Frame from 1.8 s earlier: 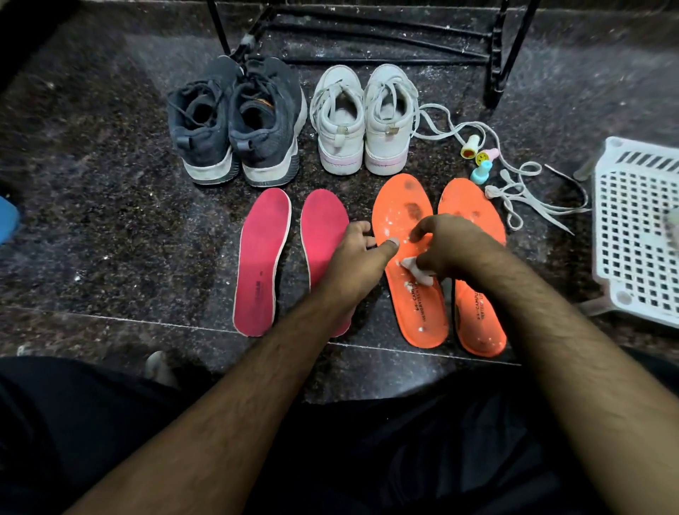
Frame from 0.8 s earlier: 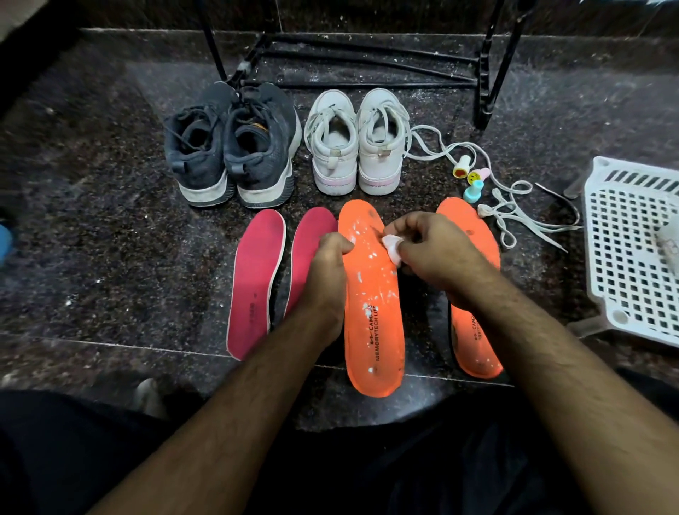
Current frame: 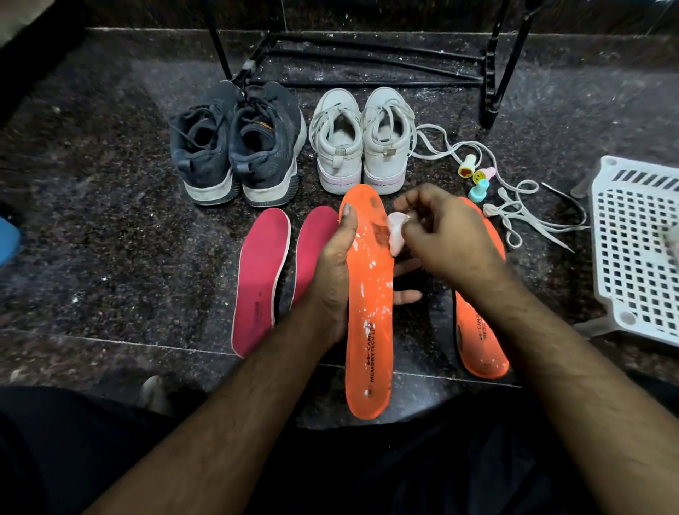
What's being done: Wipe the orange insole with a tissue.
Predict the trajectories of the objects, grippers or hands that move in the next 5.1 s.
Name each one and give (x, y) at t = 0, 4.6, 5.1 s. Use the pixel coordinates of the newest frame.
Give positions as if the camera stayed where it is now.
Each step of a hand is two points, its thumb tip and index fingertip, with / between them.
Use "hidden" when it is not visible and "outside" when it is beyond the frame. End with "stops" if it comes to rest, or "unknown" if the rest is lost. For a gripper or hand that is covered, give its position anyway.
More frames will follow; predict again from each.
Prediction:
white tissue: (397, 230) (369, 264) (384, 249)
right hand: (411, 224)/(396, 210) (374, 265)/(361, 258) (376, 249)/(370, 246)

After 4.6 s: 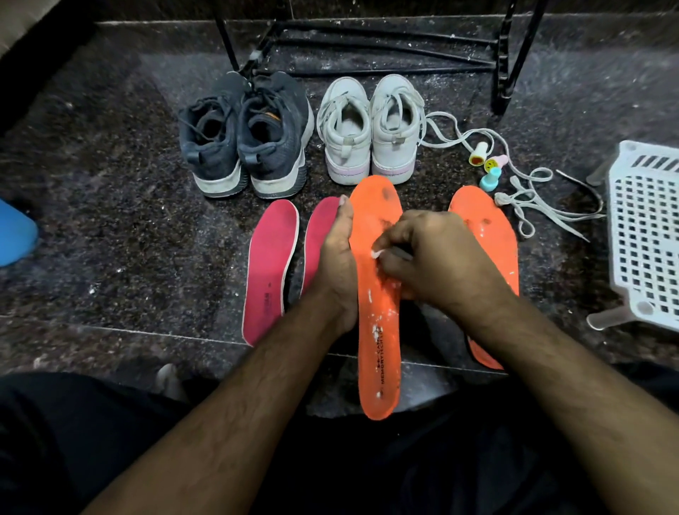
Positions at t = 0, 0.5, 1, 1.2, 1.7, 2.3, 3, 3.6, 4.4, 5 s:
white tissue: (378, 254) (393, 239) (391, 231) (419, 202) (397, 206) (406, 197) (385, 201) (404, 199) (371, 219) (400, 202)
right hand: (383, 255)/(370, 248) (385, 239)/(378, 236) (381, 234)/(375, 229) (429, 206)/(415, 198) (408, 214)/(391, 205) (417, 205)/(401, 195) (399, 212)/(379, 195) (418, 206)/(398, 195) (387, 228)/(365, 220) (408, 207)/(393, 194)

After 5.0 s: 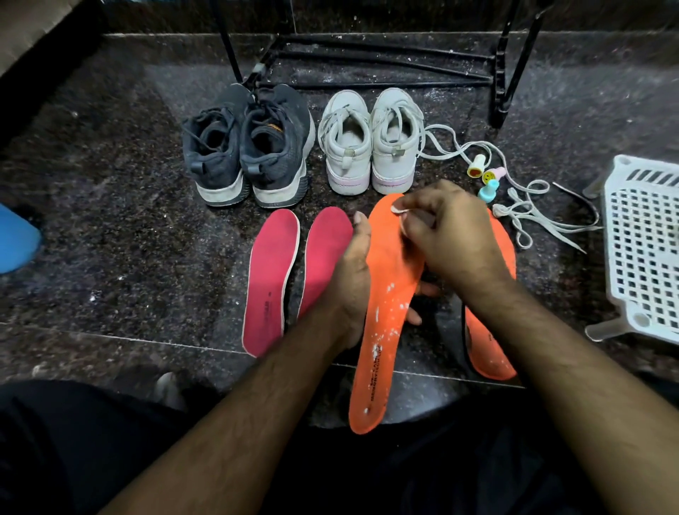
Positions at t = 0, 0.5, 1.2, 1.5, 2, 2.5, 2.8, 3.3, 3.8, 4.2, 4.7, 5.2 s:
orange insole: (385, 311) (381, 306) (381, 307) (380, 305) (376, 303) (377, 305) (390, 297) (376, 286) (372, 282) (371, 280) (375, 283) (370, 280)
white tissue: (400, 212) (373, 223) (385, 212) (390, 222) (369, 235) (375, 232) (378, 230) (370, 231) (373, 237) (376, 238) (376, 239) (367, 245)
left hand: (359, 214)/(424, 238) (359, 217)/(420, 239) (357, 214)/(422, 235) (352, 212)/(421, 237) (346, 209)/(414, 236) (346, 207)/(424, 232) (352, 208)/(414, 228) (353, 208)/(404, 216) (339, 206)/(399, 219) (337, 206)/(399, 220) (340, 207)/(405, 227) (336, 205)/(402, 221)
right hand: (408, 218)/(393, 204) (389, 232)/(370, 220) (401, 225)/(384, 209) (400, 227)/(382, 208) (377, 243)/(360, 227) (373, 240)/(362, 219) (376, 230)/(365, 216) (378, 244)/(355, 217) (375, 245)/(356, 224) (383, 248)/(361, 230) (379, 246)/(361, 234) (371, 255)/(353, 239)

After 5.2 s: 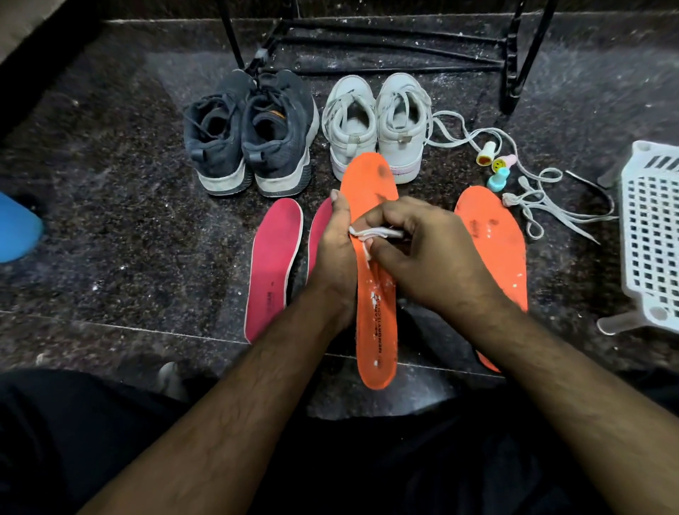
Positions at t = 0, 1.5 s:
white tissue: (371, 235) (385, 220)
right hand: (375, 244)/(358, 229) (383, 233)/(369, 214)

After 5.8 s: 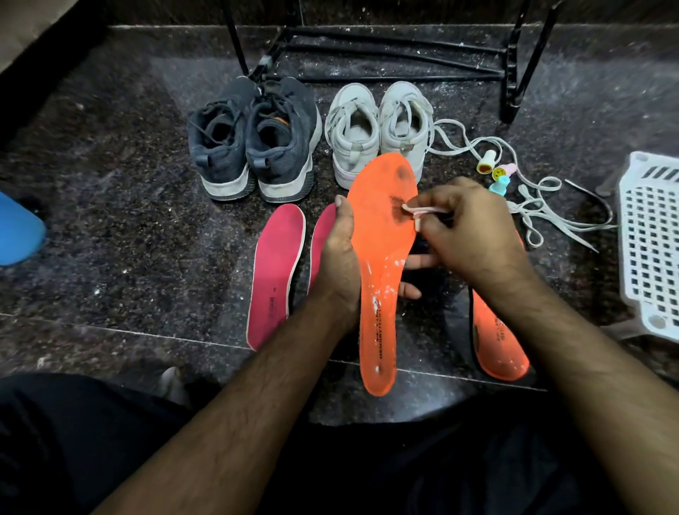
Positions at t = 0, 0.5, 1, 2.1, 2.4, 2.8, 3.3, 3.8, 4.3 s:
orange insole: hidden hidden (394, 280) (387, 275) (389, 276) (385, 279) (375, 279) (380, 286) (388, 288)
white tissue: (420, 212) (438, 188) (413, 206) (408, 232) (407, 226) (393, 239) (376, 262) (369, 261) (378, 245)
right hand: (425, 216)/(406, 203) (440, 196)/(429, 179) (420, 212)/(400, 195) (409, 239)/(395, 225) (407, 233)/(397, 220) (390, 247)/(381, 236) (371, 271)/(366, 263) (366, 265)/(355, 262) (375, 255)/(367, 249)

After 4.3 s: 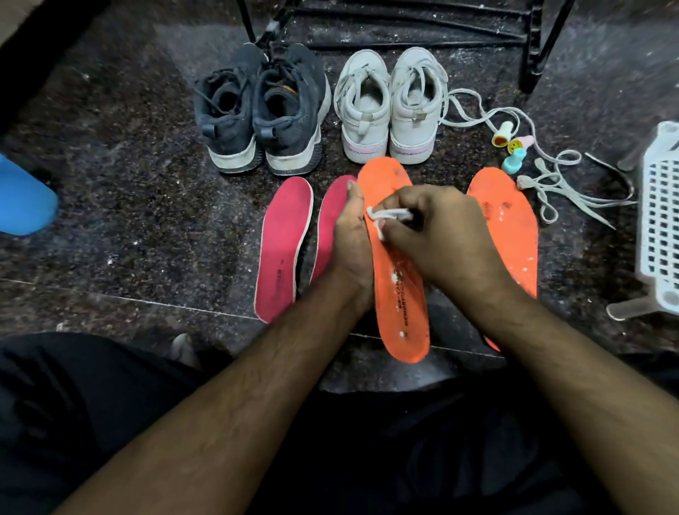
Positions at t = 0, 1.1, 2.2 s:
orange insole: (395, 260) (402, 224) (379, 224)
white tissue: (386, 217) (421, 205) (389, 240)
left hand: (358, 181)/(412, 203) (401, 182)/(441, 206) (358, 180)/(420, 204)
right hand: (383, 226)/(374, 220) (415, 210)/(407, 203) (388, 253)/(375, 241)

